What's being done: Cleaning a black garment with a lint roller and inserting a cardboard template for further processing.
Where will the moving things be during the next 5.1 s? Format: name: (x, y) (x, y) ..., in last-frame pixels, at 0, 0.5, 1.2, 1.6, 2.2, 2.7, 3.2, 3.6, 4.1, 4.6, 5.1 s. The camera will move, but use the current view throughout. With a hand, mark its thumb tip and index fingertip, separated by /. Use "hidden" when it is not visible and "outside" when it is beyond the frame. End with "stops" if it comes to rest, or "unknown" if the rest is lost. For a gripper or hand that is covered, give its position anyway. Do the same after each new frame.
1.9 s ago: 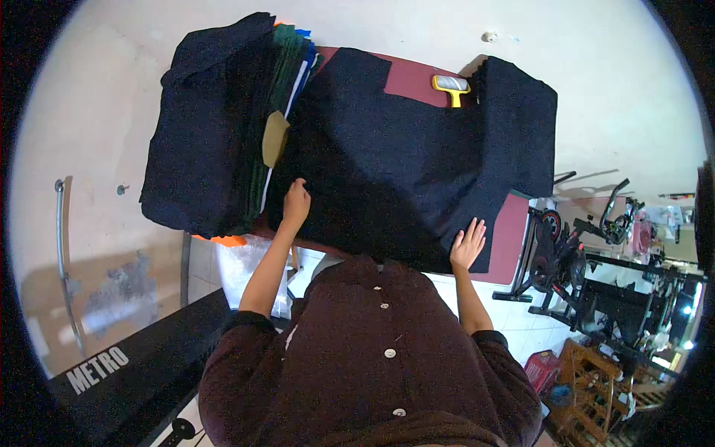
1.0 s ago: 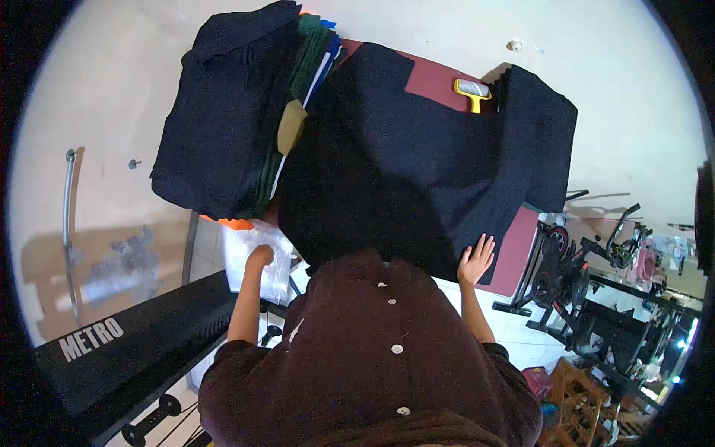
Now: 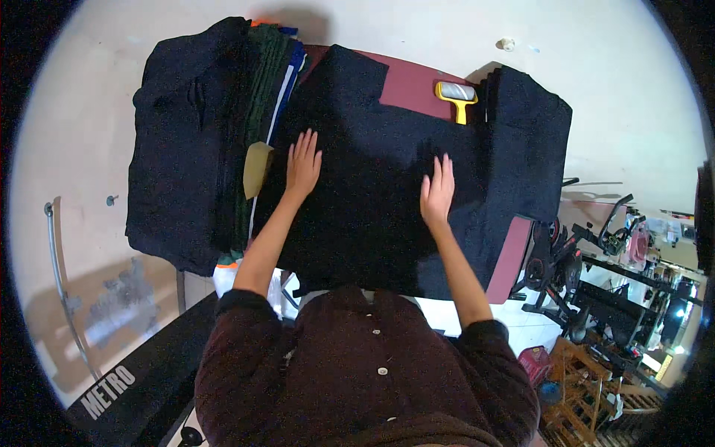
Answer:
yellow lint roller: (458, 97) (458, 97) (458, 97) (464, 97) (398, 154) (322, 239) (267, 232) (355, 256) (462, 286) (424, 269) (281, 203)
left hand: (318, 151)/(313, 133) (310, 118)/(309, 102) (303, 144)/(297, 125) (308, 230)/(298, 209) (296, 222)/(288, 203) (270, 238)/(260, 227) (269, 264)/(267, 264) (290, 232)/(281, 215) (276, 234)/(267, 217) (273, 238)/(263, 220) (273, 236)/(260, 219)
right hand: (427, 176)/(438, 159) (440, 141)/(450, 125) (433, 212)/(446, 195) (462, 109)/(474, 105) (414, 165)/(417, 157) (337, 249)/(340, 239) (279, 238)/(287, 232) (371, 265)/(376, 255) (472, 299)/(477, 289) (437, 282)/(441, 270) (292, 212)/(300, 204)

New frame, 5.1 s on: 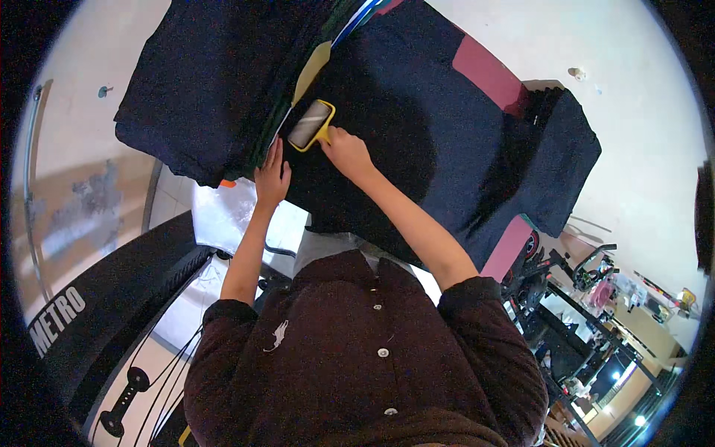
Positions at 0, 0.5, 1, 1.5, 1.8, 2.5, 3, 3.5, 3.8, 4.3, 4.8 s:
yellow lint roller: (315, 127) (430, 204) (468, 237) (340, 106) (333, 102) (464, 195) (475, 195) (344, 79) (394, 108) (482, 180) (428, 112)
left hand: (286, 163)/(279, 139) (315, 155)/(306, 131) (307, 150)/(301, 128) (304, 152)/(299, 130) (304, 152)/(299, 130) (344, 113)/(343, 93) (334, 114)/(337, 93) (330, 113)/(326, 89) stops
right hand: (322, 141)/(333, 136) (438, 220)/(444, 209) (475, 251)/(481, 243) (348, 120)/(356, 113) (342, 116)/(353, 112) (471, 208)/(477, 201) (480, 210)/(487, 203) (354, 88)/(364, 87) (403, 121)/(411, 116) (486, 189)/(494, 188) (437, 120)/(447, 121)

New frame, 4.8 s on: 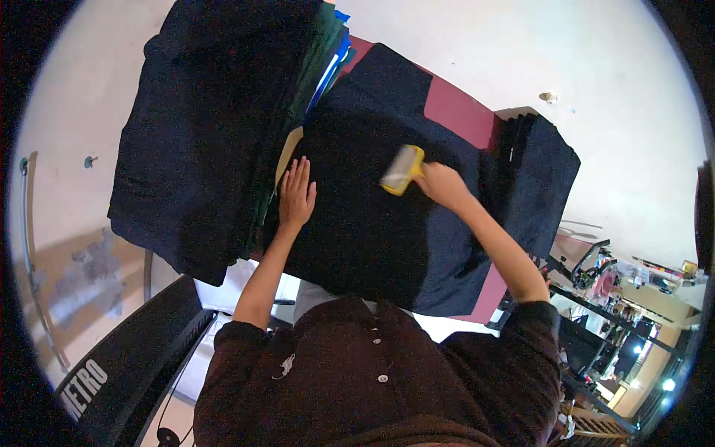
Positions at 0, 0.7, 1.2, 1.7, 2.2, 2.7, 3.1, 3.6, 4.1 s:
yellow lint roller: (406, 171) (412, 163) (476, 205) (352, 118) (402, 143) (479, 187) (434, 137) (442, 144) (489, 177)
right hand: (415, 177)/(425, 175) (419, 168)/(431, 166) (478, 206)/(489, 205) (357, 118)/(370, 119) (408, 147)/(418, 145) (481, 190)/(490, 184) (439, 141)/(448, 137) (445, 148)/(456, 144) (491, 181)/(499, 173)

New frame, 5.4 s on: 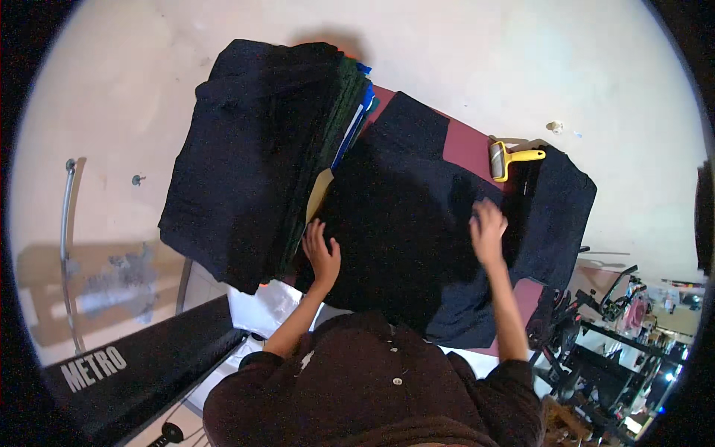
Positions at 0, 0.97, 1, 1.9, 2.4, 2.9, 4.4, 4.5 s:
tan cardboard template: (320, 192) (335, 187) (327, 187) (312, 189) (173, 202) (414, 213) (474, 190) (447, 179)
left hand: (333, 238)/(322, 223) (325, 213)/(319, 212) (325, 213)/(319, 213) (276, 181)/(276, 164) (71, 291)/(83, 272) (299, 170)/(303, 165) (353, 204)/(352, 194) (363, 252)/(366, 245)
right hand: (474, 221)/(479, 206) (459, 315)/(468, 307) (460, 316)/(468, 308) (466, 312)/(468, 307) (465, 296)/(466, 291) (498, 267)/(499, 249) (478, 284)/(473, 275) (474, 277)/(466, 267)

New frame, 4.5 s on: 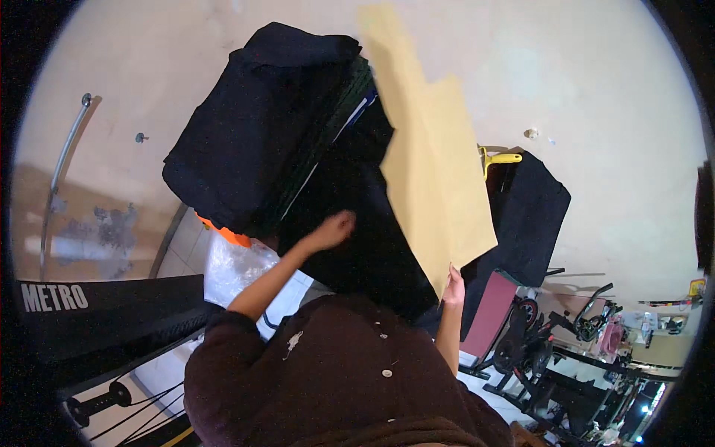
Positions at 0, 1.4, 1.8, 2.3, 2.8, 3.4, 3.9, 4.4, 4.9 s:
black T-shirt: (382, 223) (382, 223) (382, 223) (382, 223) (407, 250) (414, 240) (406, 248) (406, 244) (416, 244)
tan cardboard template: (432, 168) (354, 199) (355, 197) (356, 191) stops
left hand: (349, 226)/(352, 221) (347, 219)/(335, 207) (346, 217)/(335, 206) (314, 239)/(312, 229) (323, 240)/(313, 225) (331, 237)/(310, 216) (287, 253)/(261, 240) (281, 275)/(277, 268) (279, 259)/(280, 256)
right hand: (451, 265)/(444, 256) (397, 233)/(405, 220) (373, 243)/(392, 224) (431, 273)/(446, 263) (453, 326)/(473, 324) (451, 325)/(470, 322) (458, 335)/(465, 334) (460, 341)/(458, 338) (465, 335)/(463, 333)

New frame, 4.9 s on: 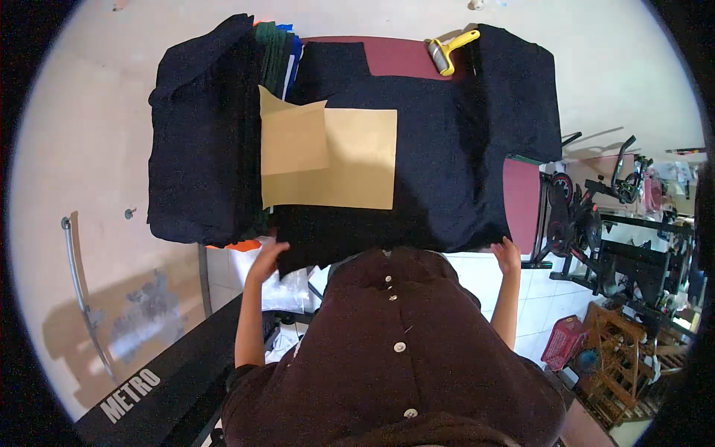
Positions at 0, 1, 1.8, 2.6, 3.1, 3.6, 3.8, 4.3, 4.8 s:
black T-shirt: (402, 168) (412, 144) (413, 148) (412, 140) (417, 140) (413, 139) (407, 139) stops
left hand: (288, 244)/(290, 240) (381, 208)/(383, 187) (379, 211)/(383, 195) unknown
right hand: (505, 237)/(503, 236) (422, 207)/(428, 184) (508, 175)/(507, 173) (497, 170)/(494, 170) (508, 178)/(513, 176) (465, 182)/(481, 166) (471, 187)/(487, 172) (446, 178)/(453, 163) (337, 179)/(337, 169)

